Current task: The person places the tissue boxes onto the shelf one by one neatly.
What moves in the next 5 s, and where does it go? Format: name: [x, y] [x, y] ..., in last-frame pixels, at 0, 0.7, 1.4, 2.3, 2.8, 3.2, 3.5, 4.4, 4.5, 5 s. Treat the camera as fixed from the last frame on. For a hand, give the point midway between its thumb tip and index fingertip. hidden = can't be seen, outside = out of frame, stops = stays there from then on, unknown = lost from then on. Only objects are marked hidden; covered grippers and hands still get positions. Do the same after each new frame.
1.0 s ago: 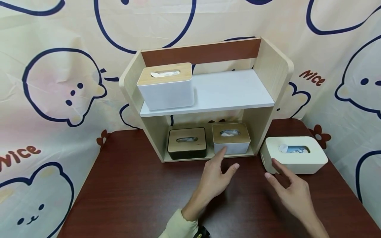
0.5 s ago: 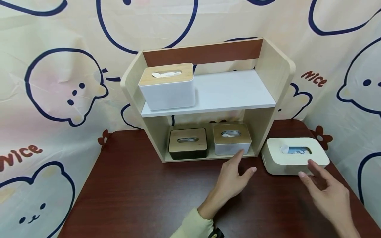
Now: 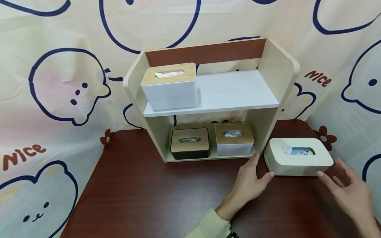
cream rounded tissue box: [298, 156] [298, 156] [298, 158] [297, 164] [282, 163] [267, 161] [255, 160] [238, 154] [237, 153] [238, 141]
left hand: [262, 161] [274, 164] [274, 163] [262, 164] [247, 164] [234, 164] [222, 164] [205, 161] [204, 160] [203, 149]
right hand: [327, 164] [320, 158] [319, 160] [326, 170] [310, 169] [291, 166] [278, 163] [262, 159] [262, 157] [265, 146]

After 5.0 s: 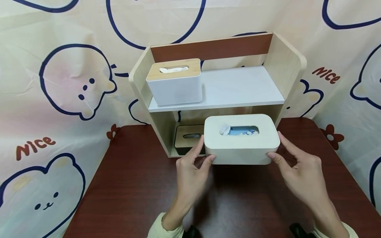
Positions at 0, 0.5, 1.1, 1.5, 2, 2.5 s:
cream rounded tissue box: [242, 138] [242, 129] [246, 116] [250, 105] [251, 85] [247, 78]
left hand: [206, 145] [204, 137] [205, 123] [206, 113] [208, 92] [209, 83]
right hand: [269, 143] [272, 133] [278, 118] [284, 108] [282, 84] [276, 74]

